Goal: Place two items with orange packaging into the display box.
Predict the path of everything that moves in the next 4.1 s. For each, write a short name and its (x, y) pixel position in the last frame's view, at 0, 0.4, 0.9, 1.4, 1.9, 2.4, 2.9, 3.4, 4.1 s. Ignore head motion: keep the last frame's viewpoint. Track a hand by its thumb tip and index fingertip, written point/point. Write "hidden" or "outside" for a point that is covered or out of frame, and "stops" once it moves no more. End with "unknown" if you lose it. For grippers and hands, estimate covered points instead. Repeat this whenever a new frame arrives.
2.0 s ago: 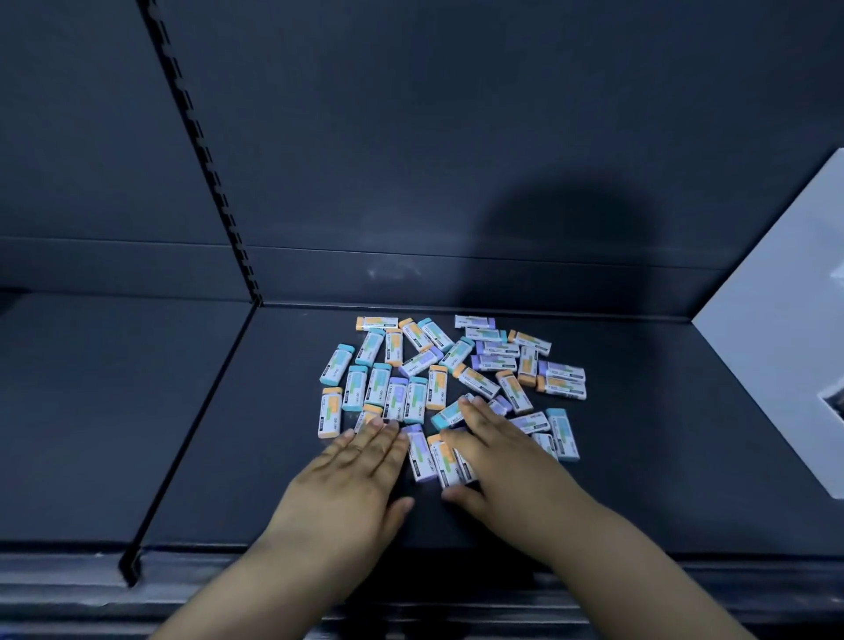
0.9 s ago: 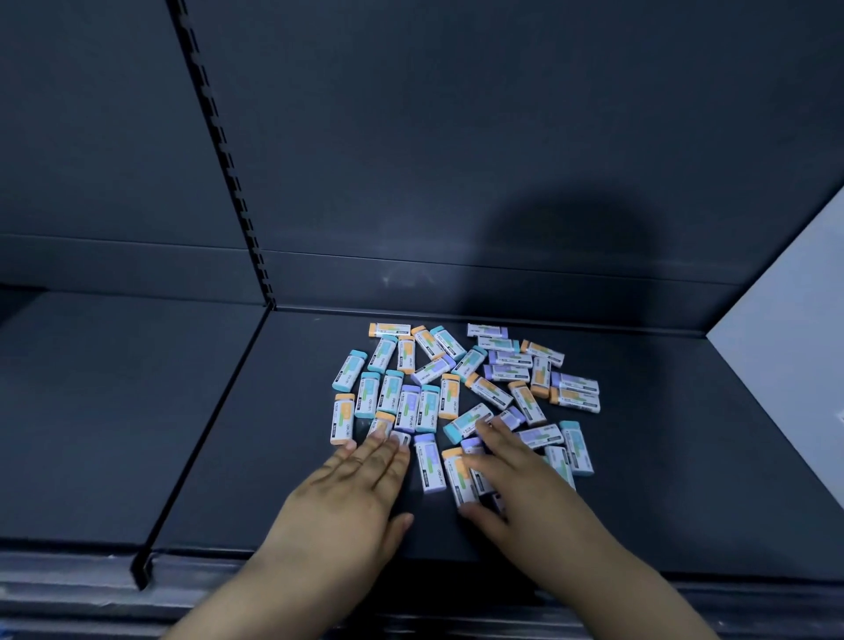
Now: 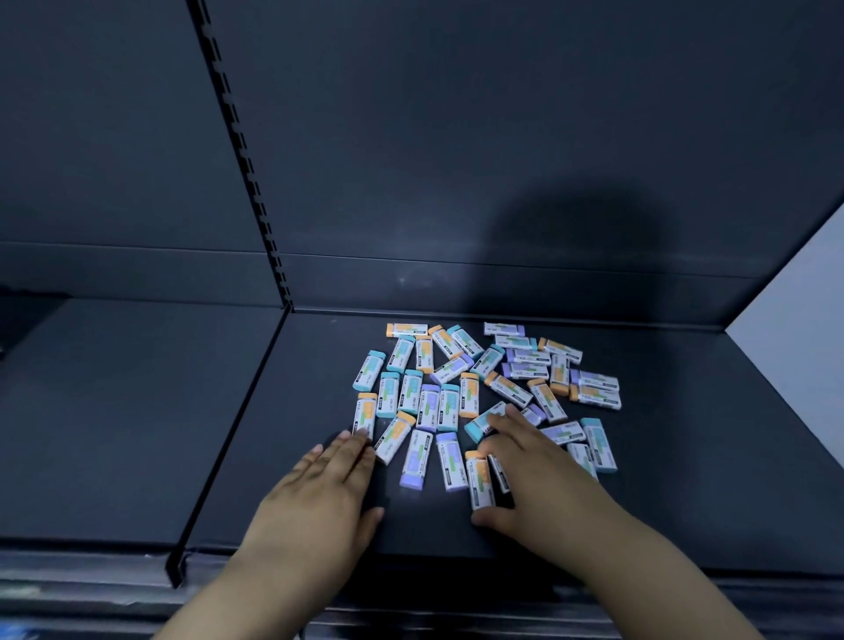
orange-and-white eraser: (393, 438) (398, 432) (395, 447) (385, 464) (381, 465) (373, 460) (333, 479) (129, 462) outside
orange-and-white eraser: (480, 480) (480, 488) (480, 478) (476, 486) (477, 488) (418, 470) (373, 469) (198, 460) outside
left hand: (374, 524)/(356, 491) (381, 475)/(394, 430) (400, 440)/(403, 423) (405, 483)/(419, 409) (392, 493)/(413, 413) (368, 546)/(382, 446) (332, 557)/(324, 459) (142, 527)/(139, 433) outside
right hand: (462, 503)/(467, 423) (455, 519)/(465, 438) (458, 513)/(465, 427) (453, 511)/(456, 430) (452, 519)/(458, 428) (388, 496)/(405, 408) (346, 502)/(356, 417) (161, 500)/(180, 410) outside

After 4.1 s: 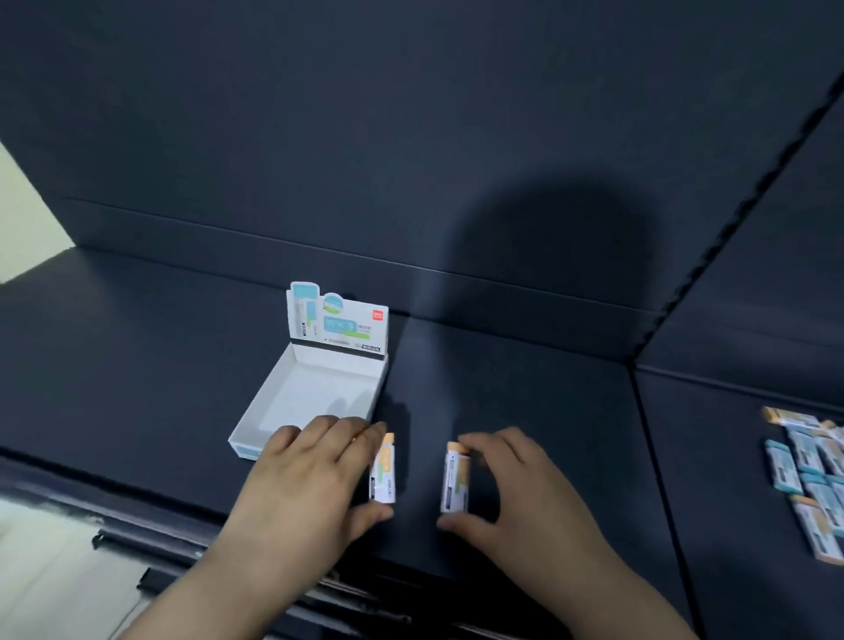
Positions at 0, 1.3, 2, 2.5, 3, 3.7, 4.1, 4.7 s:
orange-and-white eraser: (382, 468) (295, 373) hidden hidden (291, 371) stops
orange-and-white eraser: (455, 478) (313, 383) (308, 373) stops
left hand: (386, 525)/(379, 441) (293, 367)/(306, 347) (282, 363)/(294, 358) (272, 381)/(269, 367) (383, 464)/(379, 453) (753, 630)/(736, 550) (794, 574)/(782, 511) outside
right hand: (432, 516)/(445, 430) (307, 379)/(317, 354) (289, 378)/(308, 357) (304, 370)/(322, 344) (411, 438)/(435, 388) outside/(770, 571) (841, 606)/(836, 548) outside

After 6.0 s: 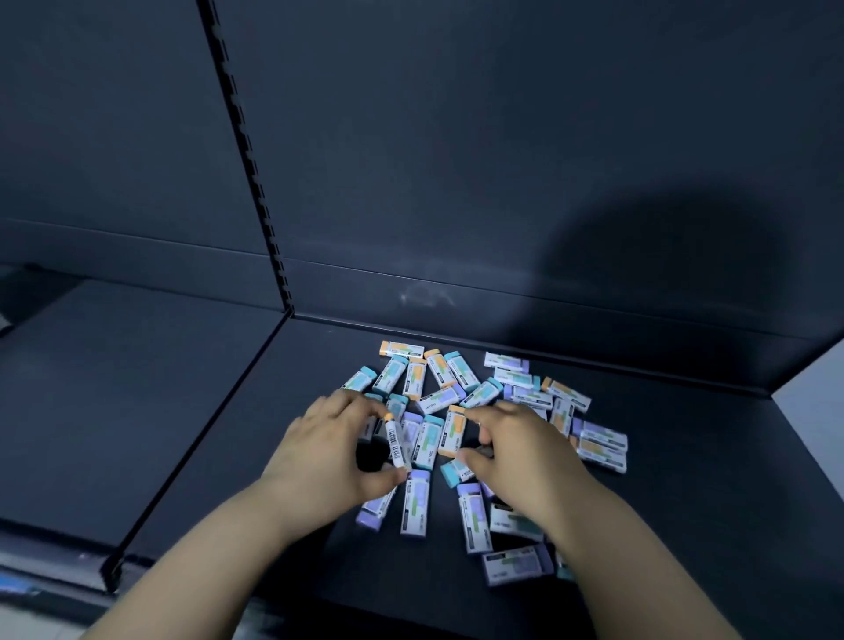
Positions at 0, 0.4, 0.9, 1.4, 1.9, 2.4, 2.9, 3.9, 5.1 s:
orange-and-white eraser: (394, 442) (392, 443) (393, 444) (394, 466) (388, 459) (262, 416) (122, 409) outside outside
orange-and-white eraser: (452, 430) (453, 429) (427, 438) (424, 453) (416, 461) (271, 417) (108, 402) outside outside
left hand: (418, 471)/(397, 405) (406, 461)/(398, 401) (417, 453)/(410, 381) (409, 478)/(415, 401) (403, 486)/(405, 403) (237, 472)/(244, 396) (85, 443)/(117, 382) outside outside
right hand: (451, 434)/(453, 386) (430, 443)/(447, 388) (417, 466)/(432, 408) (413, 473)/(410, 404) (391, 489)/(405, 410) (240, 449)/(267, 378) (74, 425)/(112, 361) outside outside

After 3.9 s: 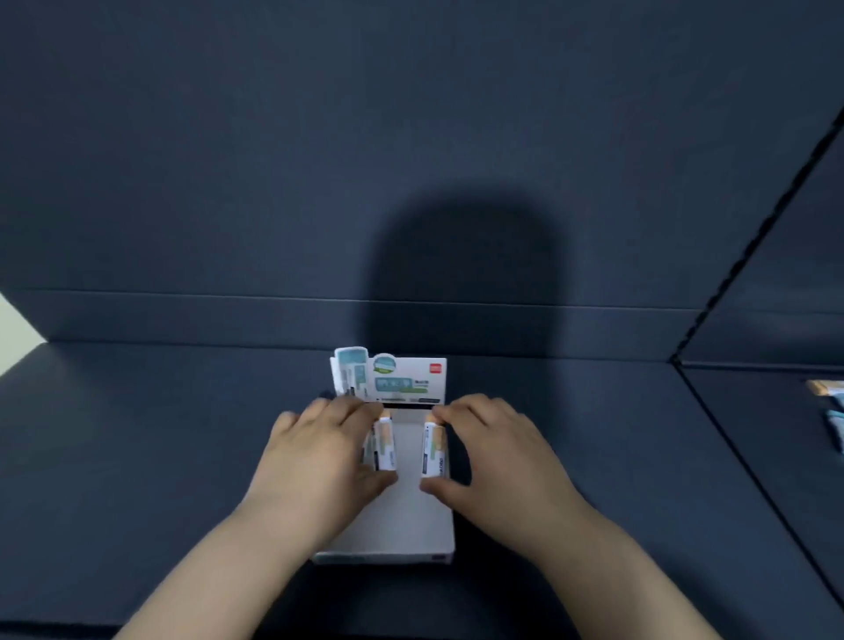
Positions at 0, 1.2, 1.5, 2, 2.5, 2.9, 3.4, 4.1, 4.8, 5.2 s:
orange-and-white eraser: (433, 445) (407, 439) stops
left hand: (389, 500)/(375, 423) (395, 443)/(383, 422) (391, 440)/(387, 419) (448, 455)/(434, 426) (720, 509)/(687, 457) outside/(843, 515) outside/(841, 537) outside outside outside
right hand: (411, 475)/(418, 393) (404, 442)/(399, 404) (399, 474)/(398, 433) (482, 438)/(488, 402) (750, 506)/(727, 459) outside outside outside outside outside

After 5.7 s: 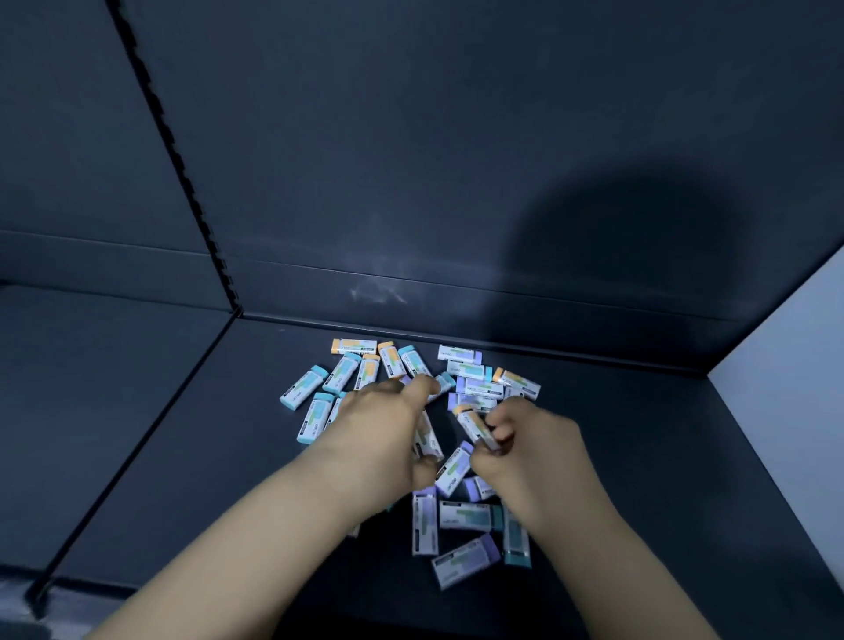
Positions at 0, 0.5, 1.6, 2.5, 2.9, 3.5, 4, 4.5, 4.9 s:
orange-and-white eraser: (426, 437) (394, 480) outside outside outside outside hidden hidden hidden
orange-and-white eraser: (476, 428) (438, 474) outside outside outside outside outside outside outside
left hand: (443, 444)/(444, 367) (413, 500)/(414, 406) outside/(2, 406) outside outside outside outside outside outside
right hand: (482, 443)/(486, 436) (434, 501)/(422, 408) outside outside outside outside outside outside outside

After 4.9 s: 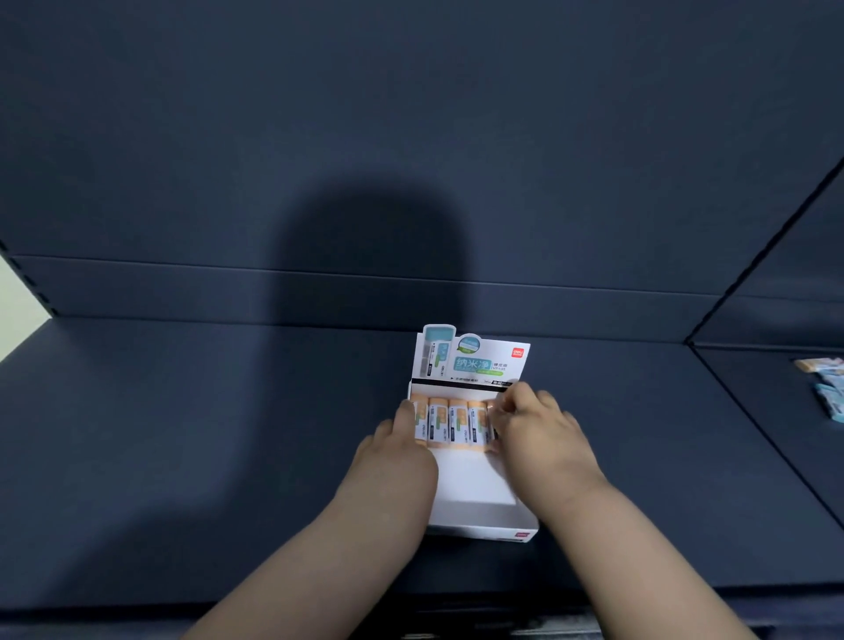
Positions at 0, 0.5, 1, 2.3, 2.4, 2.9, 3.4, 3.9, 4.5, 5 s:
left hand: (412, 468)/(418, 432) (441, 480)/(439, 409) (464, 448)/(478, 406) (413, 442)/(417, 439) (417, 431)/(417, 414) (428, 457)/(456, 432) (427, 465)/(454, 442) (423, 470)/(453, 450) (424, 433)/(432, 399) (414, 472)/(428, 433)
right hand: (489, 433)/(485, 418) (486, 431)/(471, 400) (482, 428)/(464, 402) (484, 444)/(459, 424) (483, 439)/(465, 420) (500, 431)/(498, 422) (503, 432)/(500, 421) (504, 430)/(508, 425) (471, 431)/(475, 397) (472, 436)/(478, 413)

